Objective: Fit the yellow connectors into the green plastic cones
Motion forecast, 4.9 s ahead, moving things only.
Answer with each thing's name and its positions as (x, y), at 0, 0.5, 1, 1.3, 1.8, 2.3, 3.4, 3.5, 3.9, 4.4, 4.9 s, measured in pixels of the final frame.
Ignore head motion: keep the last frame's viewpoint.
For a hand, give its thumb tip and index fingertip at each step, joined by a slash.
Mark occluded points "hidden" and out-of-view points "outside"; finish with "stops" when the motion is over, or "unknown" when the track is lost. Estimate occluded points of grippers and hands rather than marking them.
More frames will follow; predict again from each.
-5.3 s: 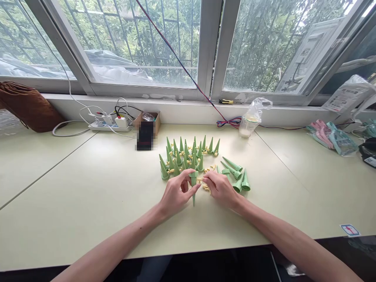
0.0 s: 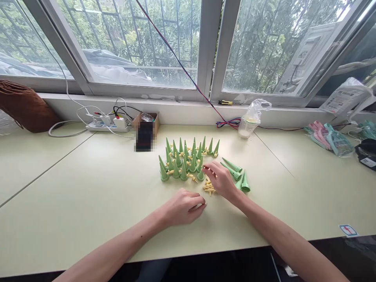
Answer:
left hand: (203, 204)/(198, 212) (203, 201)/(194, 210) (143, 147)/(143, 146) (145, 146)/(141, 138) (149, 146)/(145, 140) (173, 168)/(173, 171) (192, 186)/(193, 183) (192, 187)/(194, 184) (192, 188)/(196, 182) (199, 195)/(204, 197) (202, 199)/(190, 208)
right hand: (204, 169)/(202, 170) (211, 169)/(213, 175) (203, 181)/(209, 191) (203, 181)/(210, 191) (203, 181)/(210, 191) (203, 181)/(210, 191) (208, 175)/(214, 187) (208, 175)/(215, 186) (213, 169)/(217, 179) (228, 166)/(229, 169) (227, 165)/(227, 169)

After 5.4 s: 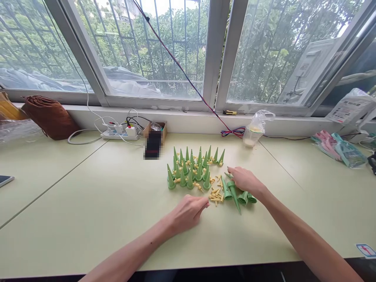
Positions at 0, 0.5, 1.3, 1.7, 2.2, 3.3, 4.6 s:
green plastic cone: (236, 180) (232, 161) (212, 191) (206, 193) (199, 191) (200, 195) (198, 190)
left hand: (203, 203)/(204, 212) (202, 205)/(216, 197) (205, 194)/(207, 183) (206, 195)/(209, 185) (201, 192)/(199, 190) (200, 193)/(198, 197) (196, 184)/(194, 188)
right hand: (234, 178)/(232, 178) (233, 163)/(229, 161) (213, 186)/(210, 182) (210, 192)/(206, 190) (214, 185)/(212, 189) (213, 188)/(212, 194) (211, 192)/(210, 191)

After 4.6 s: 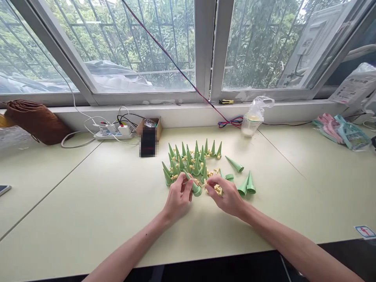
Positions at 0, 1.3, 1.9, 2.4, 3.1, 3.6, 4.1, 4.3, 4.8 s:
green plastic cone: (194, 186) (194, 187) (194, 190) (194, 190) (195, 194) (195, 194) (193, 188) stops
yellow connector: (205, 186) (202, 186) (201, 188) (201, 189) (201, 193) (202, 194) (200, 188) (200, 189) (200, 191)
left hand: (192, 180)/(192, 184) (193, 179)/(192, 184) (197, 184)/(195, 186) (196, 183)/(195, 185) (197, 188)/(197, 190) (197, 188)/(197, 190) (194, 180)/(193, 182) stops
right hand: (208, 187)/(207, 186) (205, 189)/(204, 189) (202, 190)/(204, 191) (202, 192)/(200, 189) (202, 195)/(200, 197) (203, 193)/(205, 198) (201, 193)/(198, 188) (201, 192)/(199, 189) (202, 194)/(200, 192)

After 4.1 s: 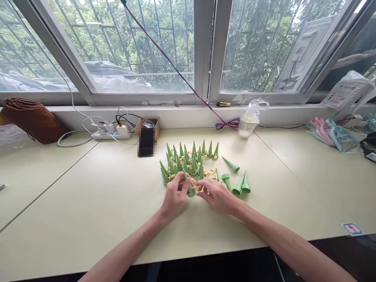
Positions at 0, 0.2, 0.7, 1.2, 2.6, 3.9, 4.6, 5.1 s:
left hand: (191, 179)/(190, 182) (191, 178)/(190, 182) (192, 178)/(191, 183) (196, 184)/(195, 186) (201, 189)/(199, 186) (199, 188)/(198, 187) (197, 186)/(196, 183) (198, 186)/(197, 184)
right hand: (198, 193)/(195, 188) (198, 191)/(195, 189) (198, 193)/(197, 192) (199, 192)/(202, 198) (202, 184)/(205, 191) (201, 184)/(203, 191) (201, 185)/(197, 181) (201, 189)/(195, 185)

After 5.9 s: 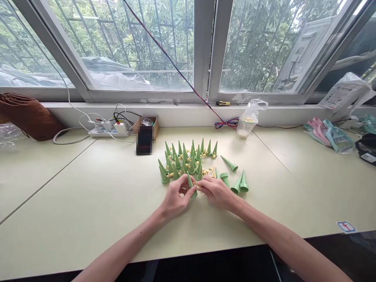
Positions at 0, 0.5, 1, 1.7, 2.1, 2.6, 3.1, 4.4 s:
left hand: (197, 187)/(195, 186) (197, 186)/(196, 185) (198, 186)/(197, 181) (195, 181)/(193, 175) (195, 182)/(194, 176) (196, 187)/(195, 182) (196, 192)/(196, 188) (196, 186)/(195, 182)
right hand: (199, 187)/(197, 191) (199, 186)/(203, 194) (201, 183)/(204, 192) (199, 188)/(193, 183) (199, 188)/(196, 185) (199, 189)/(196, 187) (199, 187)/(198, 187) (200, 186)/(195, 183)

